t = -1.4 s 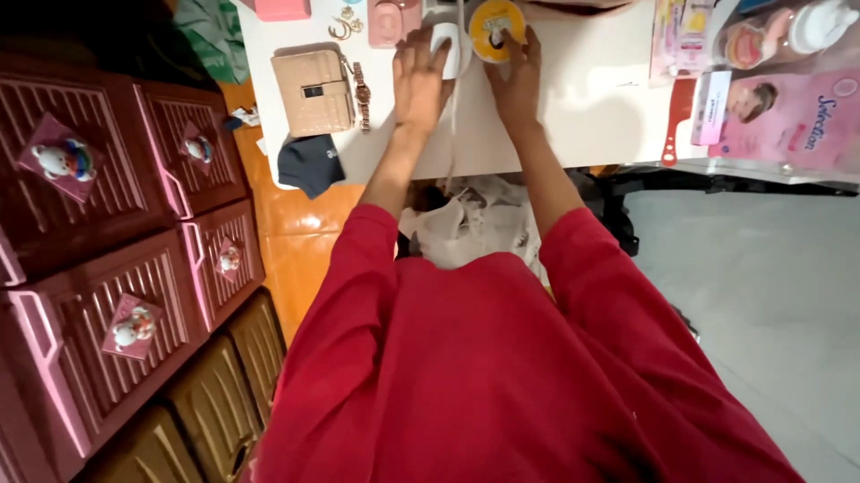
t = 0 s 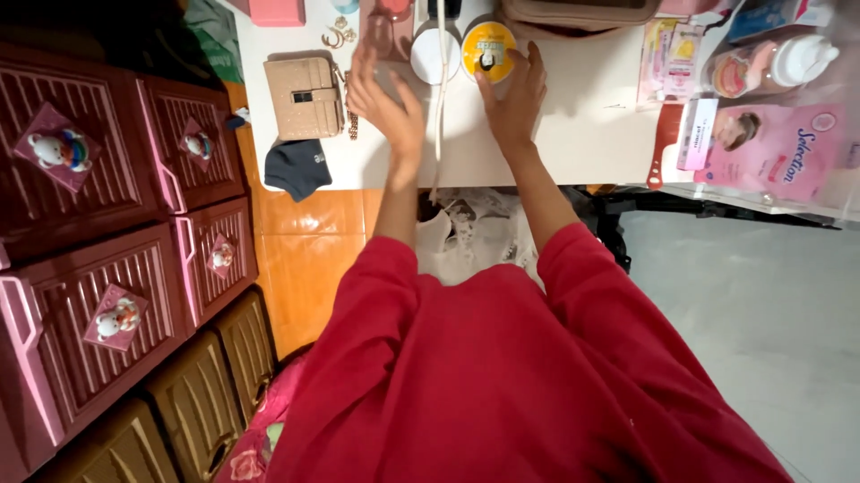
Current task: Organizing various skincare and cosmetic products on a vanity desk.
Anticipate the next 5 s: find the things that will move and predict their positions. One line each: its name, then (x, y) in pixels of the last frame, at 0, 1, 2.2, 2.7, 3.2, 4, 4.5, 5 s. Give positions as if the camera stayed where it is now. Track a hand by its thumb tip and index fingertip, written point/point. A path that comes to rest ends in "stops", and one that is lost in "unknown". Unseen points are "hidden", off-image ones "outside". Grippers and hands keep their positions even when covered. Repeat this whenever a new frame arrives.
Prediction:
round jar with yellow lid: (488, 51) (457, 51) stops
pink zippered cosmetic bag: (578, 16) (539, 18) (549, 11) (549, 12) (557, 6) stops
left hand: (402, 67)/(375, 45) (475, 75)/(480, 57) (469, 30)/(468, 29) (468, 17)/(467, 16) (474, 4)/outside (482, 10)/outside (482, 12)/(474, 5) (472, 3)/(461, 11)
right hand: (477, 74)/(513, 48) (559, 42)/(546, 51) (478, 31)/(476, 43) (468, 36)/(472, 44) (470, 36)/(474, 44) (473, 35)/(476, 44) (473, 42)/(480, 50) (512, 45)/(519, 56)

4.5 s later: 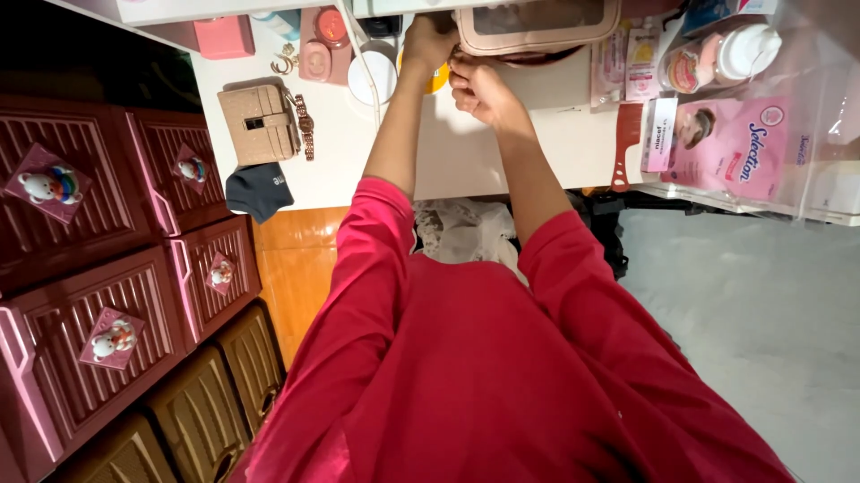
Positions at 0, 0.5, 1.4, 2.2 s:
round jar with yellow lid: (426, 68) (426, 68) (420, 59) (429, 91)
pink zippered cosmetic bag: (536, 24) (533, 21) (505, 28) (505, 43)
left hand: (461, 29)/(454, 22) (452, 20)/(443, 28) (453, 83)/(432, 49) (427, 191)/(424, 176)
right hand: (452, 58)/(458, 67) (491, 60)/(498, 71) (520, 25)/(526, 23) (417, 120)/(443, 71)

